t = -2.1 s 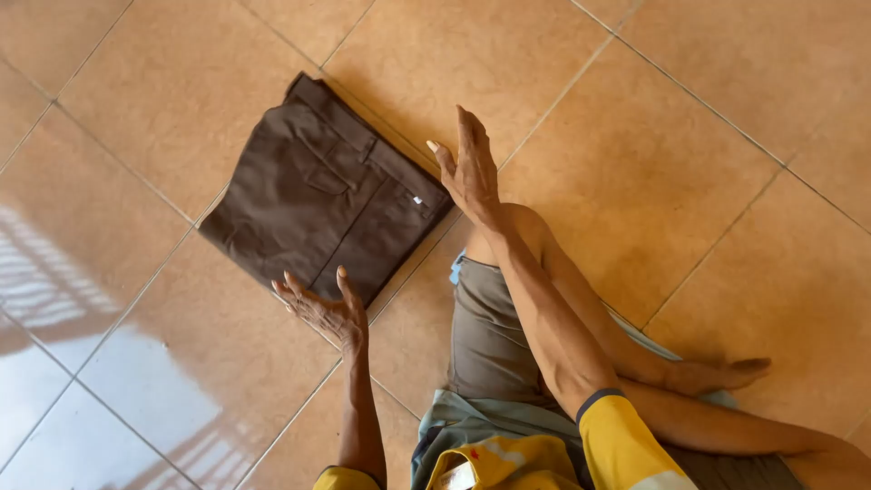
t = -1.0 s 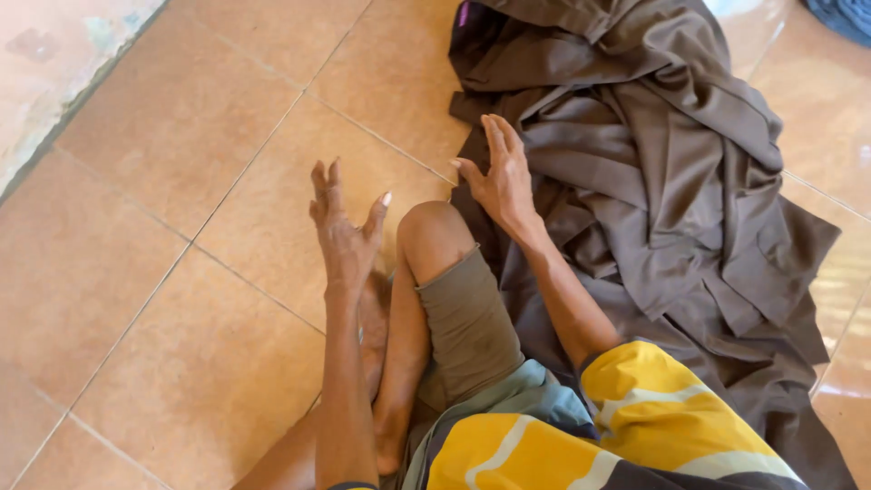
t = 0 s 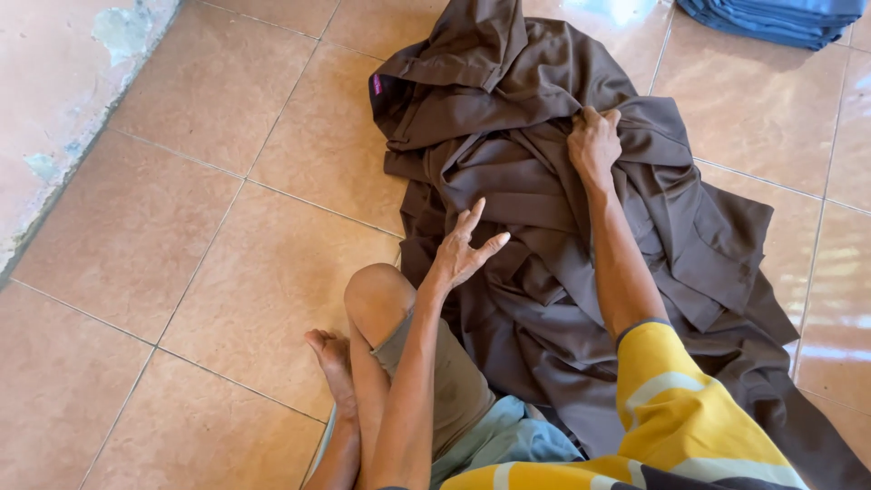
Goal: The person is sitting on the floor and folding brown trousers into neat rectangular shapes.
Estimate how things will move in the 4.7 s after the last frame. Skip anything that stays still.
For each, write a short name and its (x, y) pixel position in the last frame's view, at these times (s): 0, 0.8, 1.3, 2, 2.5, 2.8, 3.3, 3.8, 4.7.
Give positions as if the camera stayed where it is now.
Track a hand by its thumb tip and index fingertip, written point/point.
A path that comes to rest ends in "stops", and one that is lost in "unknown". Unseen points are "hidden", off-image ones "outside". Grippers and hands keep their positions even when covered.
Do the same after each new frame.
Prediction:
brown trousers: (524, 95) (480, 207) (469, 284) (238, 460) outside (301, 458) outside outside (249, 479)
left hand: (506, 238)/(480, 199) (461, 292)/(440, 277) (438, 409)/(436, 400) outside outside outside outside outside outside
right hand: (574, 116)/(579, 117) (482, 349)/(482, 320) (427, 310)/(388, 266) outside (325, 484)/(279, 426) (339, 413)/(340, 392) outside outside outside/(299, 479)

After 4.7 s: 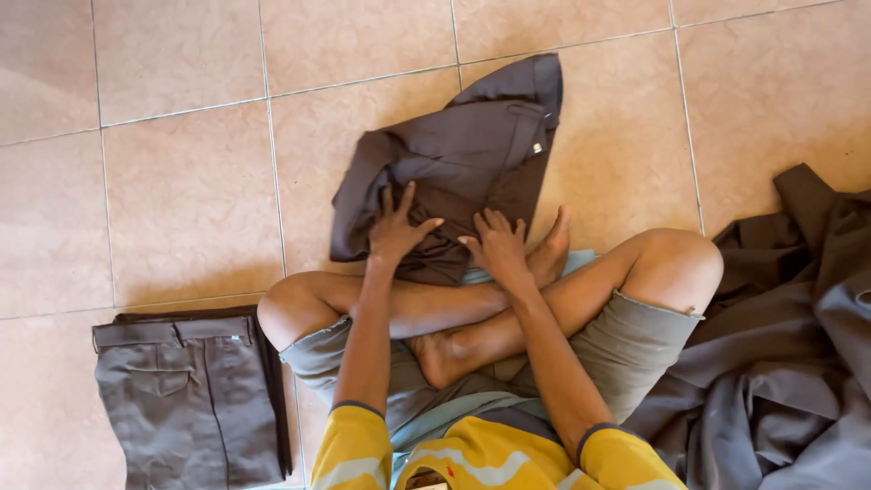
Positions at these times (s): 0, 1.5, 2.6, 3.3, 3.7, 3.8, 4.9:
brown trousers: (449, 170) (420, 196) (400, 185) (434, 204) (426, 205) (421, 204) (425, 149)
left hand: (439, 223)/(409, 187) (468, 213)/(428, 174) (336, 131)/(347, 146) (493, 157)/(496, 135) (503, 188)/(507, 155) (488, 169)/(491, 147) (265, 184)/(269, 197)
right hand: (464, 240)/(476, 215) (513, 176)/(513, 170) (509, 232)/(525, 164) (505, 193)/(512, 186) (522, 178)/(516, 162) (518, 174)/(529, 145) (459, 254)/(443, 214)

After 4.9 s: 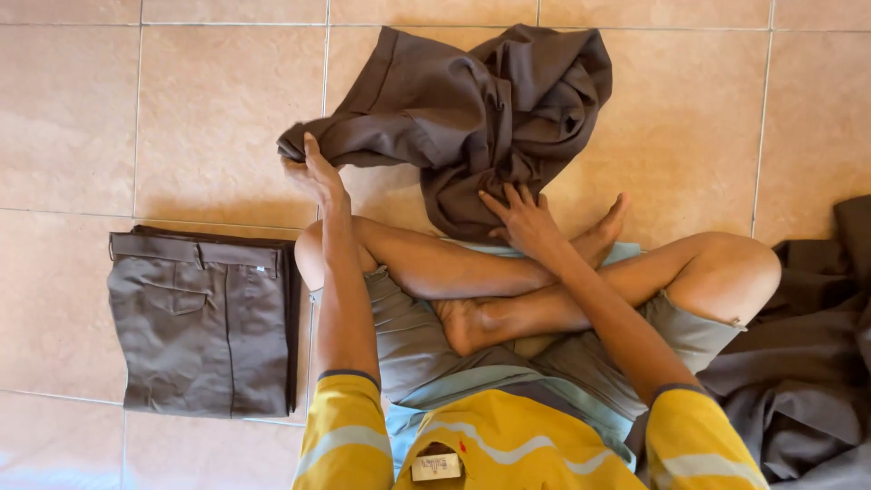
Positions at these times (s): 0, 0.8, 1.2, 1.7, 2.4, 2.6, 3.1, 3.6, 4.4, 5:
brown trousers: (476, 120) (482, 119) (501, 113) (511, 115) (504, 116) (510, 115) (498, 132) (504, 125) (533, 115) (534, 111)
left hand: (305, 128)/(306, 143) (306, 142)/(295, 147) (309, 154)/(297, 155) (310, 147)/(305, 150) (311, 153)/(307, 162) (282, 167)/(289, 164) (291, 149)/(299, 150) (279, 161)/(280, 172) (355, 78)/(353, 72) (310, 136)/(302, 143)
right hand: (491, 234)/(482, 191) (668, 119)/(681, 92) (546, 185)/(543, 159) (618, 136)/(616, 126) (622, 139)/(620, 139) (735, 143)/(732, 147) (499, 215)/(486, 180) (732, 168)/(739, 170) (572, 168)/(579, 167) (580, 154)/(611, 131)

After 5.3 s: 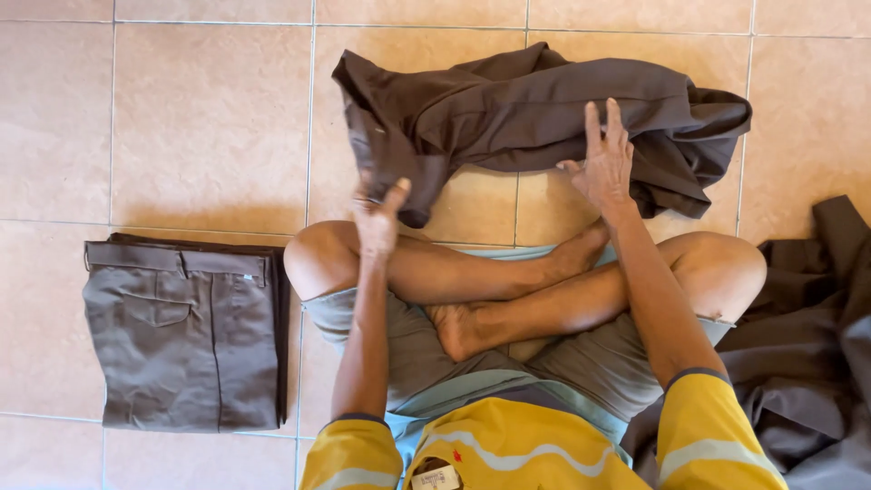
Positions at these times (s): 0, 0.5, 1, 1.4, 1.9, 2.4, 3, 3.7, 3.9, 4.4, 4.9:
brown trousers: (531, 120) (575, 122) (524, 52) (523, 104) (514, 120) (517, 131) (499, 163) (444, 161) (466, 155) (444, 154) (421, 166)
left hand: (406, 185)/(389, 171) (550, 120)/(535, 111) (258, 71)/(245, 59) (301, 156)/(299, 159) (315, 177)/(307, 175) (298, 183)/(293, 172) (309, 175)/(273, 154) (401, 195)/(376, 166) (449, 170)/(403, 125) (335, 106)/(331, 110) (409, 197)/(364, 188)
right hand: (563, 169)/(590, 112) (455, 264)/(443, 263) (646, 101)/(685, 109) (637, 161)/(686, 110) (675, 168)/(682, 166) (600, 169)/(595, 135) (613, 179)/(612, 166) (658, 148)/(659, 141) (674, 126)/(672, 110) (588, 186)/(611, 163) (689, 123)/(689, 120)

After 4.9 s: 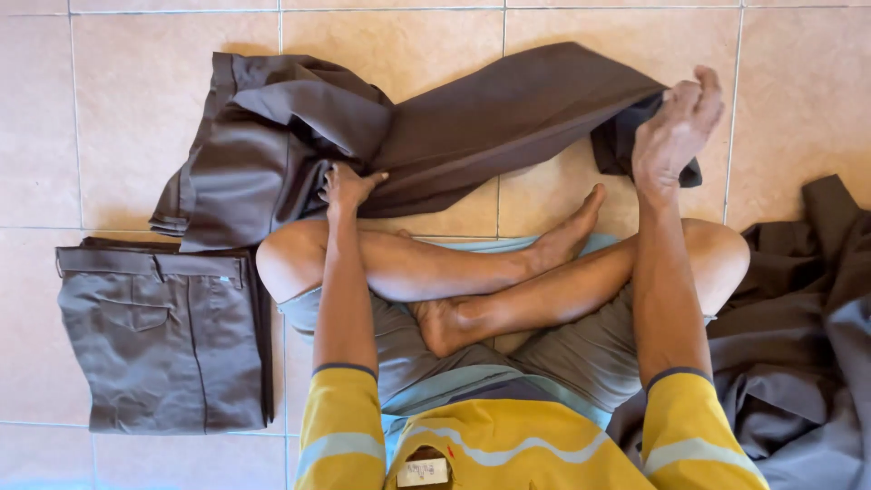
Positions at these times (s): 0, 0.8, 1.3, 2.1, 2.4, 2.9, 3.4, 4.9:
brown trousers: (395, 143) (376, 104) (382, 104) (410, 103) (415, 119) (414, 121) (410, 121) (400, 113)
left hand: (384, 175)/(337, 167) (347, 127)/(301, 114) (385, 172)/(367, 147) (365, 188)/(365, 178) (411, 166)/(389, 140) (413, 159)/(359, 130) (405, 152)/(352, 113) (451, 188)/(399, 120)
right hand: (666, 93)/(666, 90) (647, 105)/(640, 91) (645, 110)/(640, 98) (679, 140)/(666, 124) (633, 167)/(633, 142) (669, 144)/(695, 129) (668, 129)/(687, 123) (715, 128)/(726, 122)

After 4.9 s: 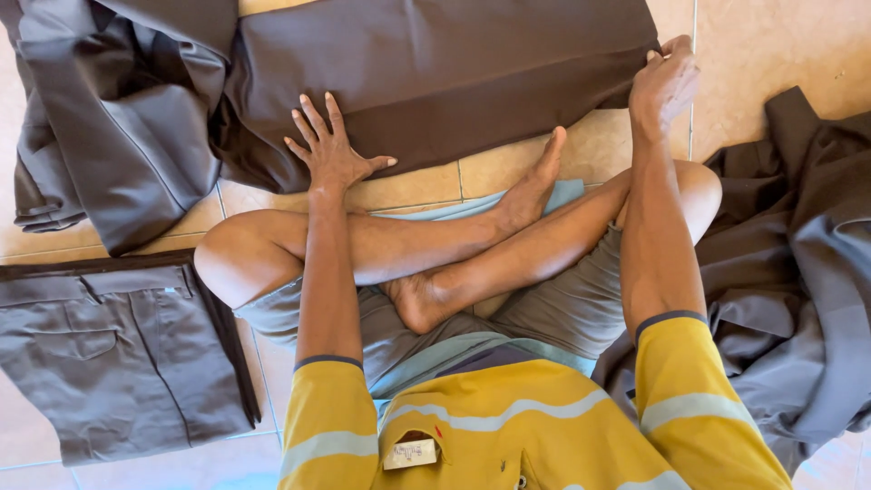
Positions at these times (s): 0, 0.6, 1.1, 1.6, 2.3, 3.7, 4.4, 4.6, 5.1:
brown trousers: (320, 88) (312, 101) (299, 92) (339, 97) (342, 85) (297, 31) (309, 70) (301, 76) (308, 66)
left hand: (394, 163)/(324, 96) (354, 136)/(316, 105) (239, 126)/(168, 98) (70, 147)/(50, 138) (142, 75)/(118, 61) (156, 128)/(154, 120) (303, 149)/(253, 115) (305, 148)/(244, 123) (309, 152)/(243, 125)
right hand: (656, 62)/(666, 54) (547, 97)/(540, 75) (531, 90)/(522, 78) (632, 69)/(640, 52) (601, 74)/(599, 66) (607, 66)/(593, 58) (550, 104)/(554, 114) (590, 57)/(595, 63) (612, 22)/outside

